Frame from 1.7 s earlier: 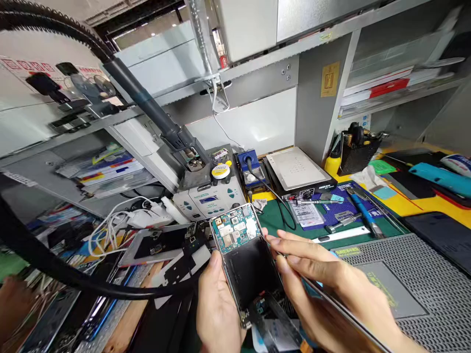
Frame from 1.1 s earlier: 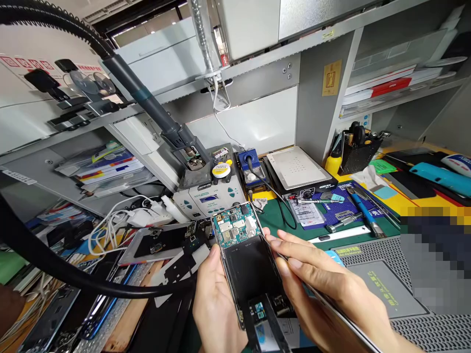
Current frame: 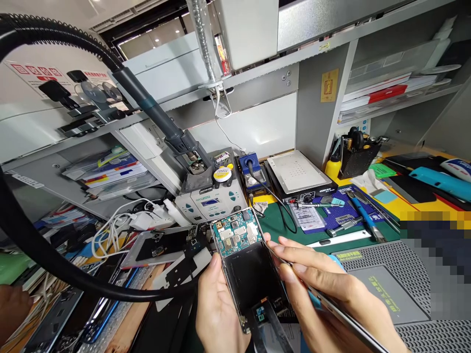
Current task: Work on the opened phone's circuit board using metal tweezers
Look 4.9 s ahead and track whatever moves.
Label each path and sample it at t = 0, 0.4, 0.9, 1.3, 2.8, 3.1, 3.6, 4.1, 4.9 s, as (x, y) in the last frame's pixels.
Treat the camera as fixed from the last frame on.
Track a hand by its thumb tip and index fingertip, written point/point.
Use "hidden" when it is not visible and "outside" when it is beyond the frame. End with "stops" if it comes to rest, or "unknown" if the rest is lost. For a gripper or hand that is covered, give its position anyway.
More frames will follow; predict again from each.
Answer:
opened smartphone: (249, 272) (252, 272) (261, 280) (268, 284) (273, 282) (268, 277) (269, 279) stops
metal tweezers: (331, 305) (338, 300) (352, 288) (353, 285) (339, 298) (406, 274) (295, 273) (291, 275) (286, 267)
left hand: (220, 252)/(237, 236) (219, 257)/(228, 242) (221, 283)/(216, 263) (239, 256)/(250, 240) (244, 259)/(256, 247) (244, 246)/(263, 244) (259, 250)/(275, 251) (256, 260)/(262, 246) (258, 266)/(261, 247)
right hand: (289, 274)/(294, 275) (293, 270)/(299, 266) (305, 262)/(306, 258) (304, 258)/(306, 257) (292, 269)/(287, 259) (291, 234)/(283, 214) (285, 243)/(272, 235) (293, 248)/(273, 243) (288, 247)/(276, 249)

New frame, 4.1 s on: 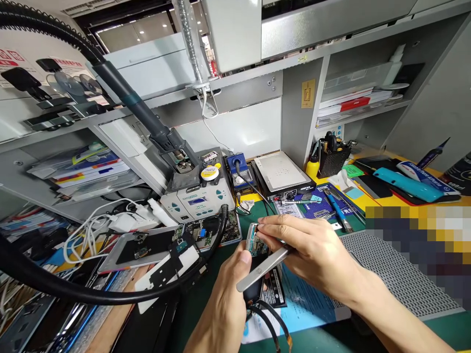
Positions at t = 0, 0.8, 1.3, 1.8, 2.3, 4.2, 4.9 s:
metal tweezers: (271, 263) (267, 256) (270, 252) (271, 245) (267, 246) (255, 258) (270, 248)
left hand: (240, 253)/(247, 241) (242, 259)/(246, 242) (248, 263)/(249, 247) (252, 271)/(257, 250) (246, 267)/(257, 245) (243, 284)/(257, 253) (246, 274)/(256, 252)
right hand: (273, 239)/(255, 235) (269, 238)/(258, 241) (267, 238)/(256, 239) (266, 237)/(256, 239) (265, 238)/(258, 239) (257, 245)/(258, 248) (263, 240)/(259, 241)

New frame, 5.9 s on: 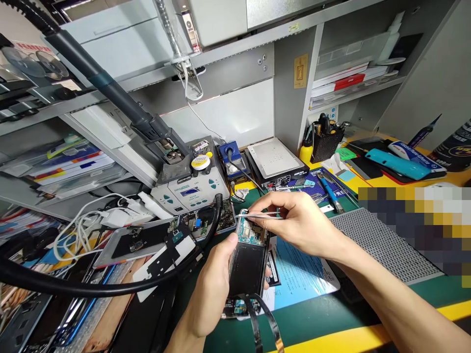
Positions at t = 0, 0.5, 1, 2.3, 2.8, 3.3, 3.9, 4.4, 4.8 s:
opened smartphone: (248, 265) (255, 270) (260, 277) hidden hidden (256, 272) (234, 262) (191, 249) (191, 252)
metal tweezers: (263, 216) (284, 199) (272, 212) (265, 244) (253, 273) (304, 199) (305, 177) (303, 168) (304, 168)
tiny black phone component: hidden hidden hidden hidden hidden (261, 209) (269, 192) (277, 184) (282, 179)
left hand: (239, 232)/(267, 241) (239, 236)/(281, 256) (241, 235)/(284, 260) unknown
right hand: (256, 219)/(250, 219) (262, 215)/(262, 222) (255, 228)/(262, 233) (258, 236)/(250, 234) (261, 238)/(247, 232) (258, 207)/(269, 223) (269, 189)/(283, 204) (278, 180)/(279, 187) (283, 174)/(283, 174)

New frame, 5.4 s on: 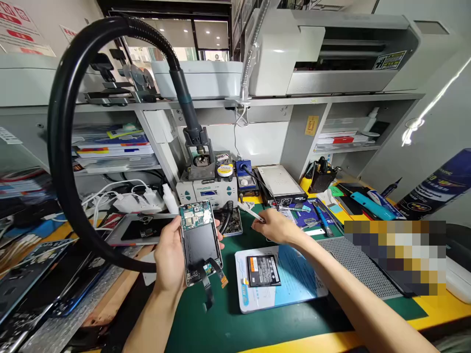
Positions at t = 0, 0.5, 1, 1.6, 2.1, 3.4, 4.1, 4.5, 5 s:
opened smartphone: (200, 242) (210, 247) (237, 263) (249, 269) (253, 267) (256, 271) (255, 267) (251, 269) (248, 268)
metal tweezers: (255, 215) (256, 212) (290, 205) (299, 210) (277, 233) (272, 230) (281, 218) (288, 203) (315, 197)
left hand: (183, 217)/(212, 219) (198, 220)/(226, 227) (218, 233)/(256, 244) (230, 239)/(270, 258) (236, 246)/(256, 236) (239, 255)/(256, 242) (237, 247)/(262, 239) (231, 241)/(273, 258) (226, 238)/(271, 255)
right hand: (248, 225)/(251, 223) (248, 219)/(251, 216) (288, 195)/(275, 212) (289, 205)/(284, 228) (254, 238)/(252, 250) (258, 242)/(258, 252) (264, 226)/(267, 244) (280, 208)/(270, 225) (309, 191)/(295, 209)

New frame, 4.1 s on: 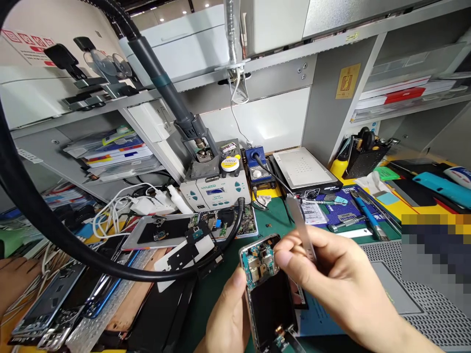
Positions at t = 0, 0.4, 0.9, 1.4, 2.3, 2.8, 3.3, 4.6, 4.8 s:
opened smartphone: (269, 296) (261, 302) (258, 300) (262, 300) (257, 299) (254, 299) (251, 298) outside outside
metal tweezers: (303, 232) (314, 209) (365, 203) (379, 218) (402, 244) (407, 236) (378, 210) (358, 244) (360, 245)
left hand: (244, 266)/(278, 253) (235, 259)/(294, 286) (229, 255)/(290, 281) (236, 258)/(295, 282) (225, 274)/(272, 275) unknown
right hand: (276, 247)/(283, 269) (301, 218)/(287, 239) (352, 193)/(326, 221) (337, 216)/(317, 241) (392, 229)/(359, 264) (383, 235)/(365, 266) (352, 208)/(327, 235) (348, 231)/(345, 288) (349, 230)/(345, 290)

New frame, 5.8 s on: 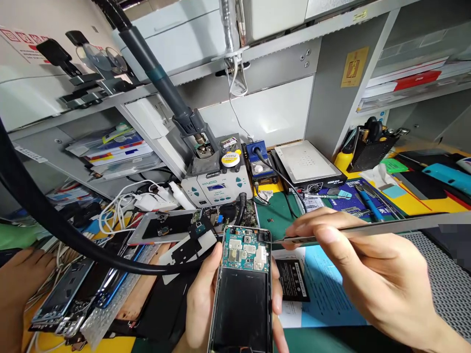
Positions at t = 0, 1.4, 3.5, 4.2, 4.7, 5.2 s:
opened smartphone: (243, 292) (238, 288) (244, 286) (243, 288) (243, 288) (238, 280)
metal tweezers: (364, 230) (347, 236) (350, 215) (352, 215) (342, 249) (331, 288)
left hand: (222, 241)/(279, 276) (219, 237)/(272, 271) (219, 243)/(278, 263) (214, 246)/(276, 264) (214, 248)/(277, 262) (216, 240)/(260, 257)
right hand: (314, 228)/(294, 246) (311, 231)/(290, 243) (323, 208)/(303, 210) (327, 209)/(311, 217) unknown

